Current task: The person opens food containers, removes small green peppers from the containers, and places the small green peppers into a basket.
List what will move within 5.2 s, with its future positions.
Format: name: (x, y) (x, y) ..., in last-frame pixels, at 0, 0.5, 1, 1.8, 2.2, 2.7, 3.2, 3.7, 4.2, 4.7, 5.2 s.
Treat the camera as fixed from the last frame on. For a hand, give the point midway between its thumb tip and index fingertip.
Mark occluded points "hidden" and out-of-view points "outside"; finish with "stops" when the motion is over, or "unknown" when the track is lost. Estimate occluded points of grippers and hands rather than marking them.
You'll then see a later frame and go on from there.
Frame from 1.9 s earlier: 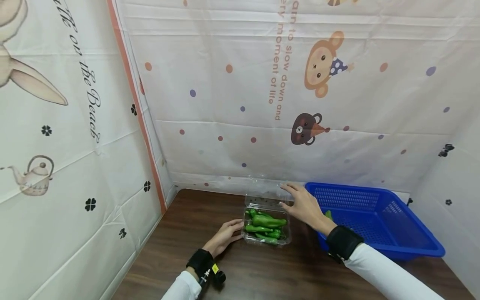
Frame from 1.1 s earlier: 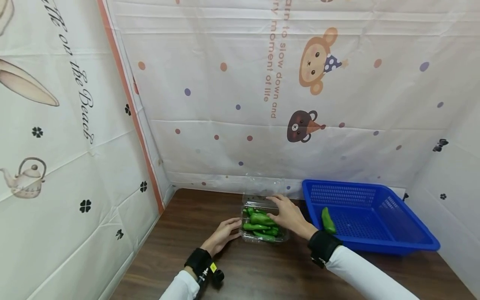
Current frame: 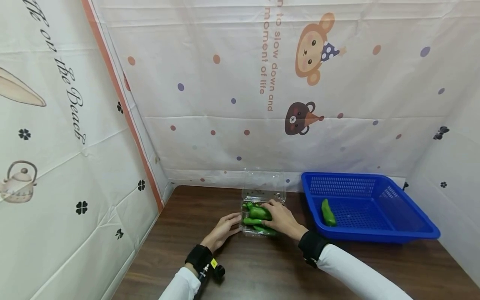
large green pepper: (263, 214) (262, 214) (262, 212) (263, 207) (262, 206) (263, 201) (261, 199) (264, 198) (267, 196) (270, 194) (271, 192)
right hand: (262, 217) (262, 216) (263, 214) (263, 210) (263, 209) (263, 204) (262, 202) (265, 201) (269, 199) (271, 197) (273, 194)

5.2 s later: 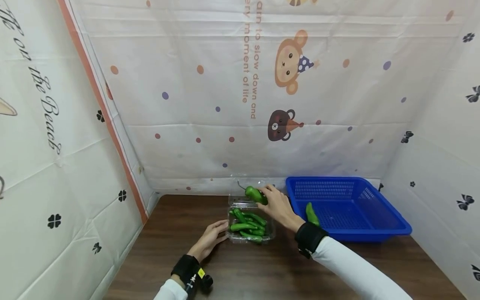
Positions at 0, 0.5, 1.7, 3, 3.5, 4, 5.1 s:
large green pepper: (257, 196) (260, 191) (266, 186) (278, 181) (280, 180) (281, 176) (289, 171)
right hand: (258, 198) (262, 193) (267, 188) (280, 183) (283, 182) (282, 177) (291, 172)

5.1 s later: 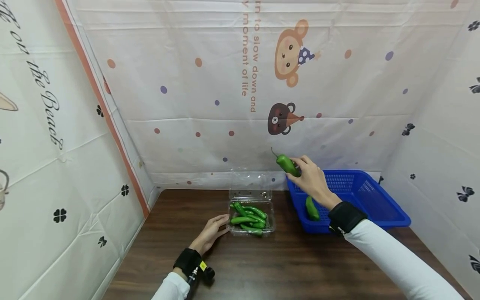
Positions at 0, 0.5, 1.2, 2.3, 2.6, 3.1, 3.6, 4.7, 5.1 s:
large green pepper: (289, 166) (294, 163) (300, 160) (310, 157) (312, 157) (317, 158) (319, 159) (326, 163) (329, 166)
right hand: (291, 167) (296, 165) (303, 162) (314, 160) (317, 159) (321, 160) (323, 160) (329, 165) (333, 168)

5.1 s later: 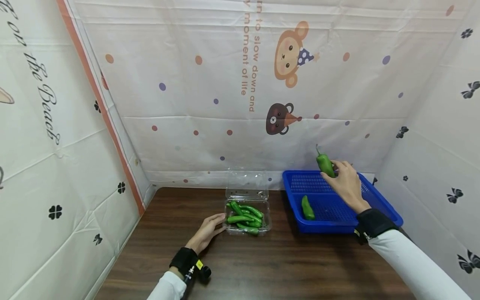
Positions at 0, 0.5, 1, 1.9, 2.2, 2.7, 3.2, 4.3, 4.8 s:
large green pepper: (326, 167) (330, 170) (330, 172) (330, 179) (329, 183) (328, 187) (325, 192) (319, 204) (318, 207)
right hand: (330, 169) (334, 172) (334, 174) (334, 182) (334, 186) (331, 190) (328, 196) (324, 207) (323, 211)

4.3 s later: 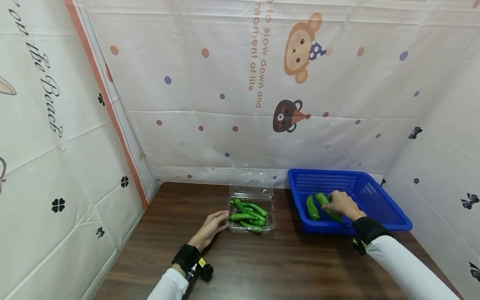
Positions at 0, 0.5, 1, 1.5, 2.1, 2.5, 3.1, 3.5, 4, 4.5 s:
right hand: (330, 208) (328, 212) (328, 214) (326, 213) (332, 193) (333, 166) (323, 154) (323, 153) (317, 152) (311, 152)

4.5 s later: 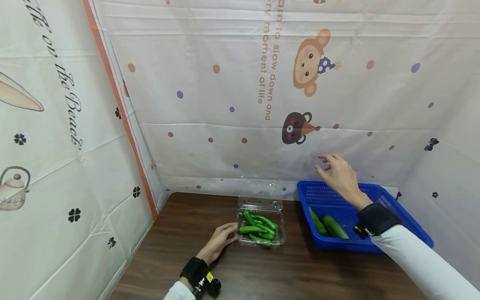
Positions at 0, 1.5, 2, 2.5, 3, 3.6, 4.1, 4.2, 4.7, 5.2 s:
right hand: (321, 163) (308, 167) (302, 172) (298, 178) (292, 183) (285, 189) (279, 197) (277, 199) (263, 209) (253, 219)

